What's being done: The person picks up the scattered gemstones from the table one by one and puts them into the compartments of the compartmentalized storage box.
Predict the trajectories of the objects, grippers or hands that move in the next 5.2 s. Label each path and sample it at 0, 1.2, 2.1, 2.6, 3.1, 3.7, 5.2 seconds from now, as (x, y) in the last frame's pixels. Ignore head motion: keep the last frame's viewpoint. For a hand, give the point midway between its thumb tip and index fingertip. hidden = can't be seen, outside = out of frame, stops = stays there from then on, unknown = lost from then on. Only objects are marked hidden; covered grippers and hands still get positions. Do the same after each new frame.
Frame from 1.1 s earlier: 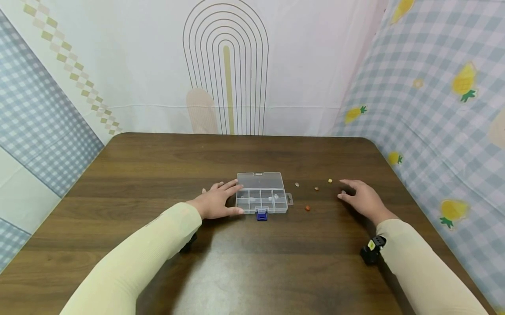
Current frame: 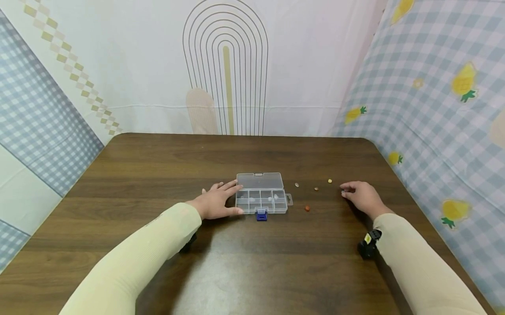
right hand: (342, 191) (338, 184) (313, 181) (292, 180) (278, 182) (261, 186) (244, 195)

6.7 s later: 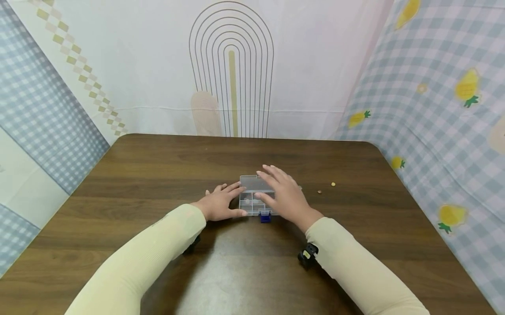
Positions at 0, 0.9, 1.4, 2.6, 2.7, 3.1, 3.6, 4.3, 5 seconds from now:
right hand: (258, 183) (287, 182) (298, 187) (310, 204) (310, 205) (310, 207) (310, 209) (309, 209) (308, 202)

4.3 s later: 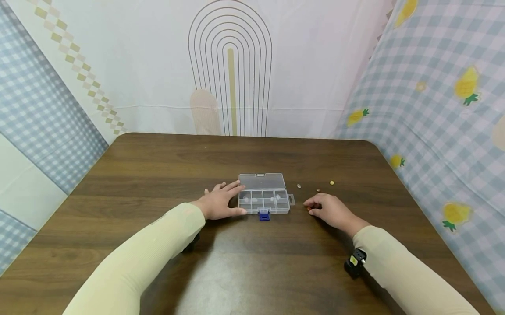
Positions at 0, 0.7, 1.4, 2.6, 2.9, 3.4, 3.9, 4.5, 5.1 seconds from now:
red-orange gemstone: (309, 208) hidden hidden hidden hidden hidden (282, 206) stops
right hand: (308, 208) (307, 201) (299, 195) (284, 203) (283, 205) (280, 199) (286, 192) (295, 190) (306, 187)

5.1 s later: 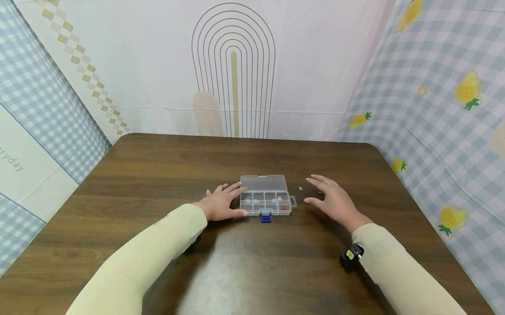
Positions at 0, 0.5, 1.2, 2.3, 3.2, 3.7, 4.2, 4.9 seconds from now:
right hand: (308, 189) (314, 189) (318, 190) (320, 191) (319, 191) (319, 191) (315, 189) (303, 187)

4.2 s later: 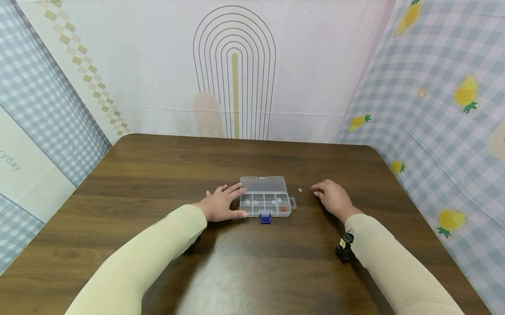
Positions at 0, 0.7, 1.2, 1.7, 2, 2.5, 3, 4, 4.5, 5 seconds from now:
right hand: (315, 191) (303, 188) (293, 191) (287, 194) (283, 196) (276, 201) (272, 204) (269, 200) (277, 192) (286, 184)

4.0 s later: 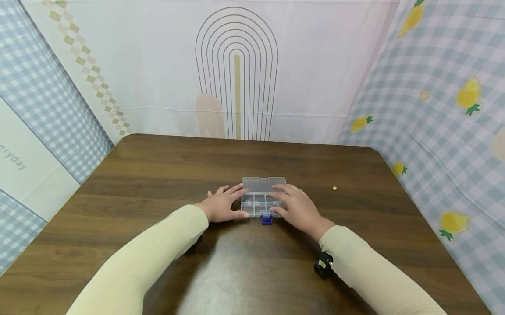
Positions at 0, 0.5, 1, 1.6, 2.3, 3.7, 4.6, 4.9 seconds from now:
right hand: (271, 201) (279, 193) (287, 185) (297, 179) (302, 181) (302, 188) (301, 185) (299, 184)

